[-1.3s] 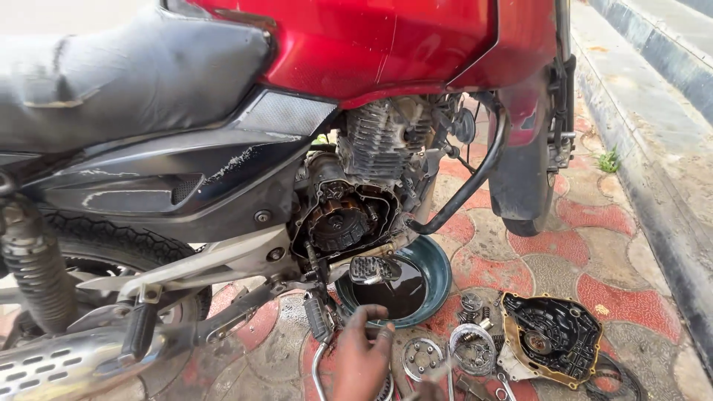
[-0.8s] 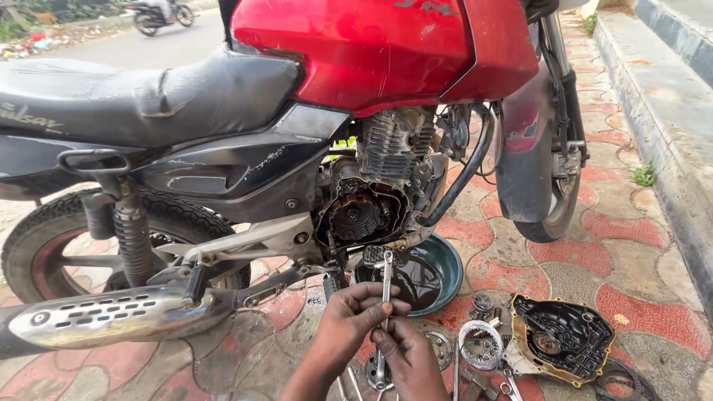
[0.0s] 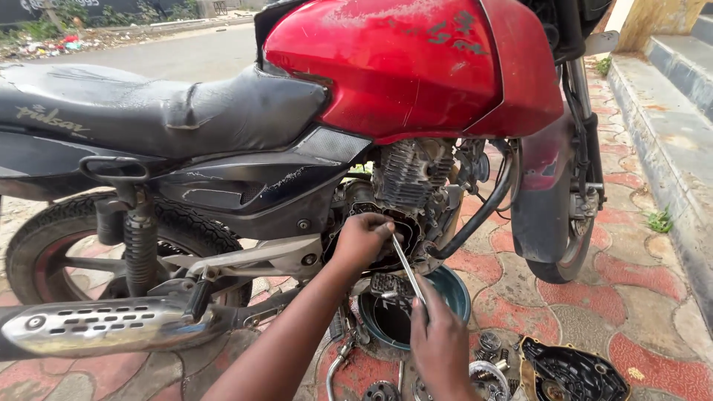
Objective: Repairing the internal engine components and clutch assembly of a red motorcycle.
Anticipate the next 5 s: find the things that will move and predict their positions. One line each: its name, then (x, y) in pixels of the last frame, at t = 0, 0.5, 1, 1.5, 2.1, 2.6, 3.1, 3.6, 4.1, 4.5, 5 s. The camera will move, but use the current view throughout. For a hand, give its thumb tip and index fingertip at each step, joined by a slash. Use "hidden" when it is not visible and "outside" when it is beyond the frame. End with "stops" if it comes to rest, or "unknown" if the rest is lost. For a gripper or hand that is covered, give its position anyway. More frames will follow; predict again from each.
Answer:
silver ring spanner: (409, 272) (376, 213) (370, 207) (368, 218) (367, 225) (371, 224) (372, 213) (366, 196) (364, 172) (359, 186) (354, 197)
left hand: (391, 224)/(393, 223) (361, 202)/(364, 192) (363, 198)/(362, 192) (364, 200)/(364, 190) (367, 203)/(366, 193) (362, 202)/(367, 194) (364, 201)/(369, 193) (362, 202)/(366, 193) (359, 204)/(359, 193) (356, 204)/(349, 180) (356, 193)/(359, 183)
right hand: (415, 300)/(419, 274) (378, 226)/(380, 210) (376, 221)/(377, 207) (363, 240)/(364, 234) (364, 243)/(363, 245) (398, 238)/(374, 226) (412, 227)/(384, 221) (365, 178)/(365, 177) (363, 151)/(365, 169) (360, 168)/(360, 180) (351, 202)/(354, 199)

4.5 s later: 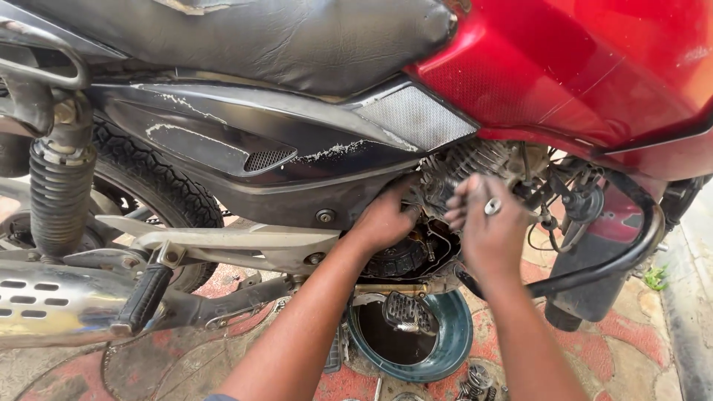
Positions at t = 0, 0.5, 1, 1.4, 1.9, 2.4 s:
silver ring spanner: (459, 200) (445, 215) (450, 197) (454, 181) (465, 174) (466, 174)
left hand: (421, 209)/(417, 170) (424, 193)/(425, 176) (424, 180)/(421, 178) (426, 178)/(415, 175) (423, 170)/(416, 167) (421, 170)/(414, 168)
right hand: (474, 177)/(459, 191) (440, 222)/(442, 216) (503, 231)/(550, 220) (532, 168)/(559, 163) (482, 158)/(478, 161) (484, 161)/(470, 171)

